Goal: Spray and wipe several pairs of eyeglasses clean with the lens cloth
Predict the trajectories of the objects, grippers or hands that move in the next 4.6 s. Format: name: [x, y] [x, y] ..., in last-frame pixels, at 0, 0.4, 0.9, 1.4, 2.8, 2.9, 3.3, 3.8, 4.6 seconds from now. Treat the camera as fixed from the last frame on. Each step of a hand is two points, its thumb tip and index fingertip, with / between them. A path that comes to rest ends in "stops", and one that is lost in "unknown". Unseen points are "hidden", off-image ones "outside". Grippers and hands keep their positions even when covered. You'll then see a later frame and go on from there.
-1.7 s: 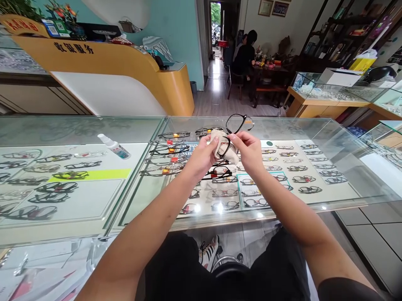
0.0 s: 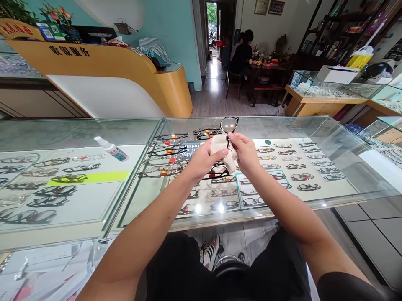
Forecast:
round black eyeglasses: [227, 135] [225, 136] [224, 137] [224, 134] [262, 114] [261, 114] [249, 119] [223, 137] [234, 37]
beige lens cloth: [224, 152] [223, 151] [223, 152] [224, 151] [249, 200] [250, 200] [249, 195] stops
left hand: [231, 150]/[228, 141] [221, 137]/[222, 143] [222, 137]/[222, 145] [220, 135]/[225, 141] [257, 191]/[249, 193] [255, 188]/[253, 188] [222, 144]/[223, 142] [227, 148]/[219, 129] [220, 84]/outside
right hand: [228, 132]/[227, 140] [226, 134]/[226, 141] [223, 135]/[225, 142] [225, 133]/[227, 140] [269, 111]/[265, 119] [267, 112]/[263, 119] [255, 119]/[252, 124] [234, 138]/[233, 143] [247, 90]/outside

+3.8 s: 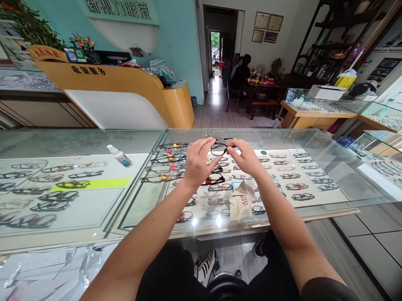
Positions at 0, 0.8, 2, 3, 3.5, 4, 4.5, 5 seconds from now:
round black eyeglasses: [219, 147] [221, 83] [222, 83] [224, 85] [220, 77] [218, 82] [219, 86] [216, 80]
left hand: [223, 157]/[216, 140] [213, 110]/[170, 59] [211, 102]/[186, 68] [217, 100]/[199, 71] [212, 101]/[185, 60] [216, 104]/[180, 66] [218, 109]/[183, 67] [209, 100]/[180, 62]
right hand: [228, 148]/[228, 152] [232, 114]/[266, 61] [237, 100]/[249, 73] [240, 103]/[245, 83] [237, 93]/[252, 54] [230, 100]/[242, 69] [228, 102]/[234, 74] [232, 97]/[246, 62]

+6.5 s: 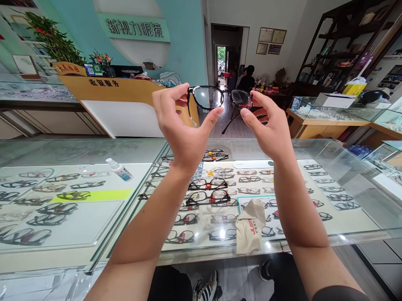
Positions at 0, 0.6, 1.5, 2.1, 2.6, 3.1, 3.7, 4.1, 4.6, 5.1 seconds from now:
round black eyeglasses: [225, 98] [223, 94] [223, 98] [224, 100] [224, 101] [231, 111] [235, 116] [231, 119] [229, 113] [223, 115]
left hand: [221, 113]/[188, 87] [218, 114]/[183, 77] [221, 114]/[182, 80] [220, 118]/[186, 80] [221, 117]/[188, 81] [232, 130]/[211, 89] [235, 132]/[219, 94] [234, 133]/[220, 93] [229, 122]/[227, 127] [229, 116]/[224, 122]
right hand: [242, 115]/[247, 91] [241, 111]/[256, 75] [264, 99]/[253, 86] [263, 97]/[249, 87] [262, 99]/[248, 89] [242, 113]/[240, 111] [238, 119]/[237, 121] [235, 121]/[235, 124] [233, 118]/[232, 120] [225, 127]/[220, 124]

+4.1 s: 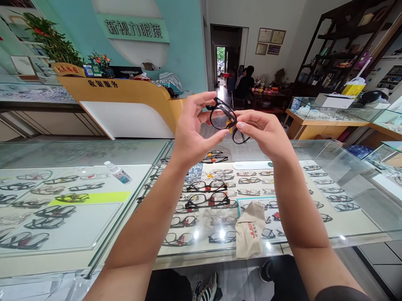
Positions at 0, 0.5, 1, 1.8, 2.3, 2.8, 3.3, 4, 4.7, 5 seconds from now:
round black eyeglasses: [231, 122] [229, 116] [222, 117] [213, 163] [211, 166] [212, 166] [212, 166] hidden hidden hidden
rectangular black eyeglasses: [214, 159] [214, 159] [214, 159] [214, 159] [214, 159] [214, 159] [221, 160] [256, 157] [245, 185] [234, 187]
left hand: [233, 137]/[219, 97] [228, 125]/[226, 130] [228, 119]/[223, 125] [211, 166]/[212, 164] [210, 167]/[209, 165] [209, 158]/[213, 158] [211, 159]/[216, 161] [231, 153]/[239, 150] [228, 166]/[226, 164] [227, 165]/[223, 163]
right hand: [235, 125]/[234, 128] [232, 121]/[231, 123] [224, 130]/[219, 127] [240, 154]/[251, 164] [236, 156]/[250, 167] [237, 153]/[252, 164] [238, 153]/[253, 165] [238, 150]/[240, 157] [228, 166]/[235, 170] [228, 165]/[232, 164]

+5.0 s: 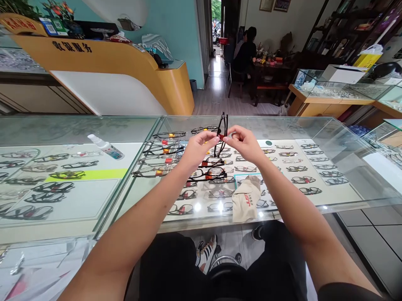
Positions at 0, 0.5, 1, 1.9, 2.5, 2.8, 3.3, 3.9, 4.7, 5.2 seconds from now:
rectangular black eyeglasses: [222, 135] [220, 134] [218, 135] [218, 137] [217, 135] [216, 135] [215, 133] [196, 120] [224, 130] [224, 131]
left hand: [222, 139]/[218, 138] [222, 139]/[217, 139] [219, 138]/[215, 140] [220, 138]/[215, 140] [217, 136]/[214, 139] [217, 135]/[213, 138] [215, 133]/[212, 137] [198, 121]/[196, 126] [215, 134]/[212, 120] [108, 119]/[85, 118]
right hand: [222, 138]/[227, 139] [227, 137]/[228, 137] [239, 131]/[232, 123] [225, 140]/[222, 130] [223, 141]/[223, 132] [221, 142]/[221, 132] [220, 141]/[223, 133] [218, 146]/[226, 145] [218, 145]/[216, 135] [220, 144]/[220, 134]

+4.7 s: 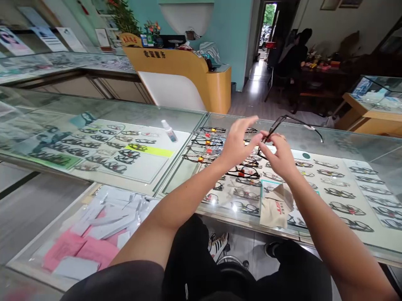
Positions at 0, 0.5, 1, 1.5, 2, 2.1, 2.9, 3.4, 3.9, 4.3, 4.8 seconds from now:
small white spray bottle: [169, 131] [169, 131] [167, 129] [191, 113] [238, 131] [240, 128] [242, 128] [240, 129] [246, 133] [246, 133] [249, 142]
rectangular black eyeglasses: [274, 130] [273, 131] [272, 132] [274, 129] [280, 126] [280, 125] [278, 128] [274, 131] [264, 138] [266, 137] [276, 130]
left hand: [261, 133]/[259, 120] [176, 109]/[163, 106] [184, 107]/[180, 107] [197, 101]/[198, 105] [238, 108]/[235, 120] [246, 116]/[237, 120] [235, 105]/[241, 131] [229, 104]/[240, 135] [251, 123]/[246, 140] [251, 121]/[246, 139] [260, 136]/[248, 148]
right hand: [259, 144]/[258, 135] [261, 144]/[261, 134] [261, 143]/[261, 133] [262, 140]/[261, 131] [265, 138]/[265, 129] [267, 136]/[265, 129] [272, 135]/[265, 131] [269, 138]/[260, 137] [261, 147]/[251, 148] [264, 144]/[252, 145] [276, 134]/[262, 131]

